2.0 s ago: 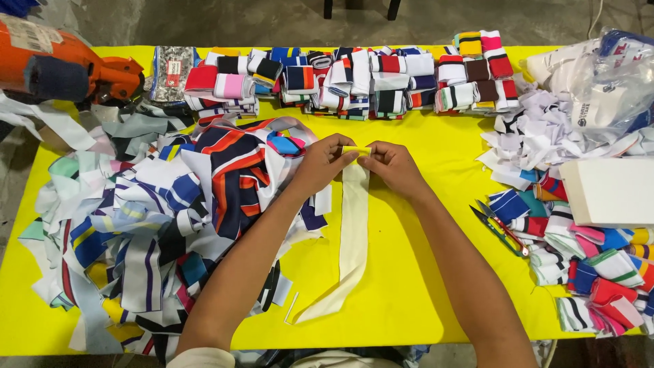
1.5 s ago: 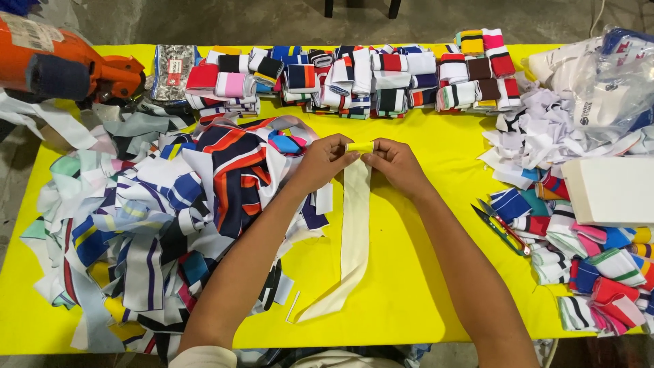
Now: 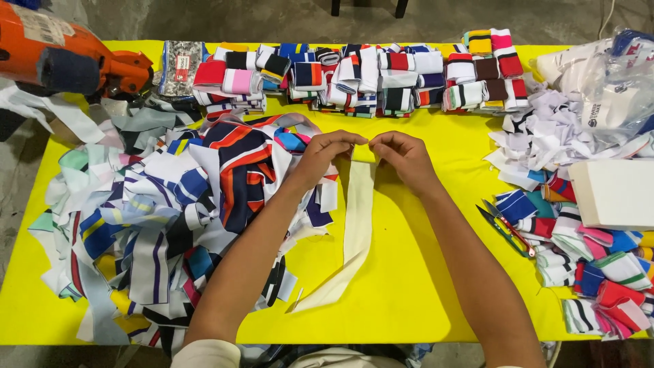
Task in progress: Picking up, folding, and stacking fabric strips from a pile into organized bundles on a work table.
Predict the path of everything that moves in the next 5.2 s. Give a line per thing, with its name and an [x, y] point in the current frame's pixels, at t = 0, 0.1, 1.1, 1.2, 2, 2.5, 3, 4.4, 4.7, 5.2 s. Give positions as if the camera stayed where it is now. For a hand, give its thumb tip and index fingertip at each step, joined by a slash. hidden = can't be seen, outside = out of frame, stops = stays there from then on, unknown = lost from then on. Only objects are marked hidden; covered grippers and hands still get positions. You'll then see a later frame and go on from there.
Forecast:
yellow and cream fabric strip: [359, 215] [360, 213] [320, 161] [307, 147] [357, 224] [357, 224] [355, 223] [357, 225] [354, 224] [357, 220]
left hand: [345, 142]/[362, 140] [349, 136]/[361, 127] [282, 77]/[281, 74] [257, 68]/[254, 67] [371, 142]/[371, 136] [361, 146]/[362, 140] [355, 148]/[357, 140] [359, 141]/[358, 145] [357, 140]/[358, 138] [357, 146]/[355, 143]
right hand: [377, 149]/[368, 147] [372, 150]/[367, 143] [332, 210]/[328, 225] [336, 209]/[329, 220] [409, 159]/[413, 145] [366, 153]/[364, 153] [370, 155]/[368, 150] [363, 149]/[362, 143] [363, 150]/[361, 149] [369, 148]/[367, 147]

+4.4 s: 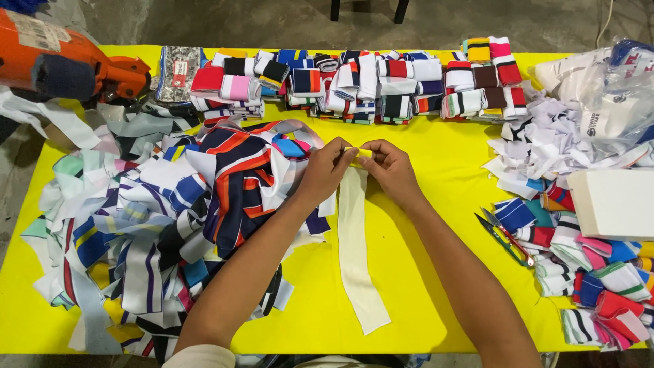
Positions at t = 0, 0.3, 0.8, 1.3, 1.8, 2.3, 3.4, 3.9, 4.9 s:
yellow and cream fabric strip: [353, 233] [350, 232] [353, 227] [354, 228] [356, 227] [356, 225] [358, 214] stops
left hand: [355, 148]/[355, 152] [353, 147]/[354, 145] [353, 153]/[351, 149] [352, 157]/[358, 146] [340, 152]/[354, 149] [355, 159]/[358, 145] [355, 152]/[357, 144] [354, 156]/[361, 146] [351, 157]/[360, 149]
right hand: [359, 157]/[358, 151] [359, 158]/[357, 156] [365, 156]/[363, 155] [366, 158]/[364, 150] [373, 162]/[364, 155] [362, 159]/[366, 145] [366, 156]/[366, 150] [368, 159]/[365, 151] [371, 162]/[368, 152]

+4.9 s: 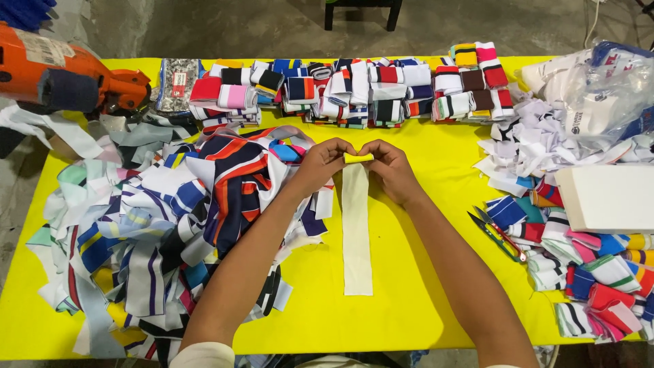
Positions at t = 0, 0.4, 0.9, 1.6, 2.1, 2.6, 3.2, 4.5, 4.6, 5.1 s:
yellow and cream fabric strip: [356, 217] [355, 217] [355, 210] [355, 212] [355, 206] [356, 202] [356, 202] [357, 192] stops
right hand: [365, 164]/[362, 154] [371, 158]/[361, 154] [360, 157]/[362, 144] [357, 155]/[363, 131] [362, 156]/[361, 152] [365, 156]/[361, 151] [371, 151]/[362, 147] [366, 154]/[361, 150] [371, 152]/[363, 149] [364, 157]/[366, 145]

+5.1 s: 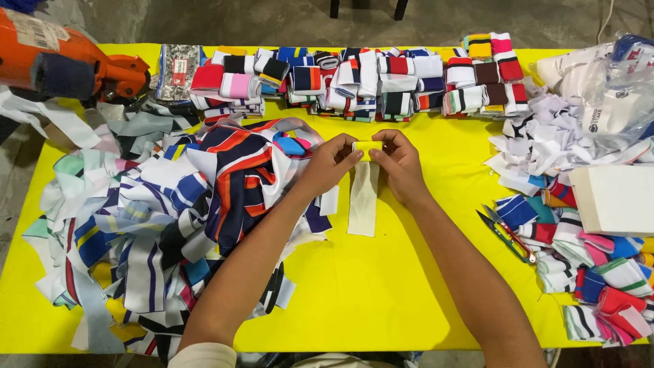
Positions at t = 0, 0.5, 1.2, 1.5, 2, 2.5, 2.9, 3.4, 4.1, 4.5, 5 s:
yellow and cream fabric strip: [364, 184] [361, 180] [362, 179] [363, 176] [358, 173] [360, 167] [357, 167] [357, 160] [361, 153] stops
right hand: [370, 152]/[373, 139] [370, 149]/[367, 148] [371, 153]/[367, 144] [366, 155]/[369, 142] [363, 159]/[359, 157] [366, 163]/[358, 160] [364, 159]/[359, 155] [372, 155]/[368, 146] [375, 146]/[376, 127] [368, 154]/[366, 136] [375, 149]/[370, 144]

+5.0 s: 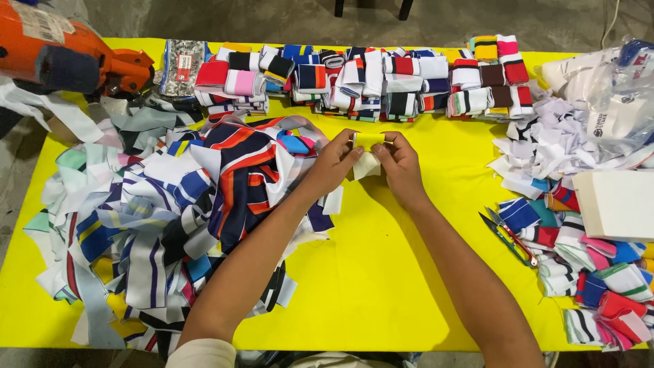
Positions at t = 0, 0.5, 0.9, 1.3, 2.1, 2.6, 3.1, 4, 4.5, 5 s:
right hand: [379, 148]/[374, 144] [373, 153]/[374, 146] [369, 151]/[372, 138] [370, 153]/[369, 146] [370, 149]/[365, 150] stops

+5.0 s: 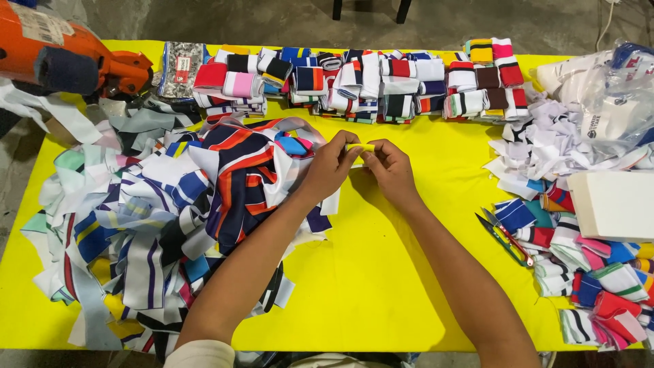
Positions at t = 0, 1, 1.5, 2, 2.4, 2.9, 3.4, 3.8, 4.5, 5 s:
yellow and cream fabric strip: [359, 152] [359, 153] [443, 106] [502, 65] [520, 45] [505, 70] [310, 105] [284, 124] [334, 144] [369, 159]
navy and orange striped fabric: [241, 173] [241, 173] [241, 173] [241, 173] [241, 173] [241, 173] [241, 173] [238, 158] hidden hidden
left hand: [359, 148]/[359, 144] [361, 147]/[360, 143] [367, 153]/[368, 152] [370, 155]/[368, 155] [368, 153]/[367, 154] [368, 155]/[366, 157] [340, 147]/[337, 135] [302, 189]/[299, 180] [270, 203]/[273, 179] [273, 235]/[279, 170]
right hand: [366, 152]/[361, 153] [365, 153]/[363, 151] [449, 102]/[452, 98] [510, 60]/[513, 49] [526, 42]/[522, 31] [507, 63]/[501, 56] [320, 100]/[311, 87] [294, 122]/[289, 111] [268, 193]/[265, 185] [377, 164]/[367, 147]

